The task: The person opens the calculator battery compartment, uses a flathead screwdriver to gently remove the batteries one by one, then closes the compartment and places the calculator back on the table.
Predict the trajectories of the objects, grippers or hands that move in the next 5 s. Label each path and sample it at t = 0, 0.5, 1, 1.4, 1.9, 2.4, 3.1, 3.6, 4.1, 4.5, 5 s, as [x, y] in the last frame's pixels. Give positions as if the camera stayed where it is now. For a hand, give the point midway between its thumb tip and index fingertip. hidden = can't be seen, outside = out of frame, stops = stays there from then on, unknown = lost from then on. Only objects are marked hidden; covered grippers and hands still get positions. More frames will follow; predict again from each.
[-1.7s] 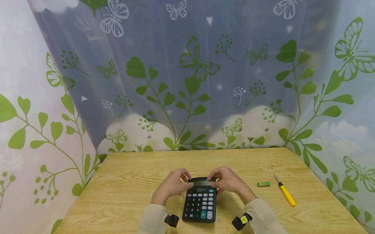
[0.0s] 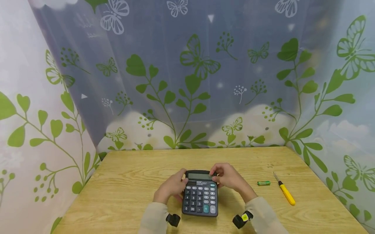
black desktop calculator: [200, 192] [202, 191] [201, 190] [201, 187] [203, 187] [204, 186] [206, 186] [206, 188] [208, 190] stops
right hand: [210, 174] [211, 171] [212, 169] [210, 171] [211, 171] [213, 170] [215, 171] [216, 173] [217, 176] stops

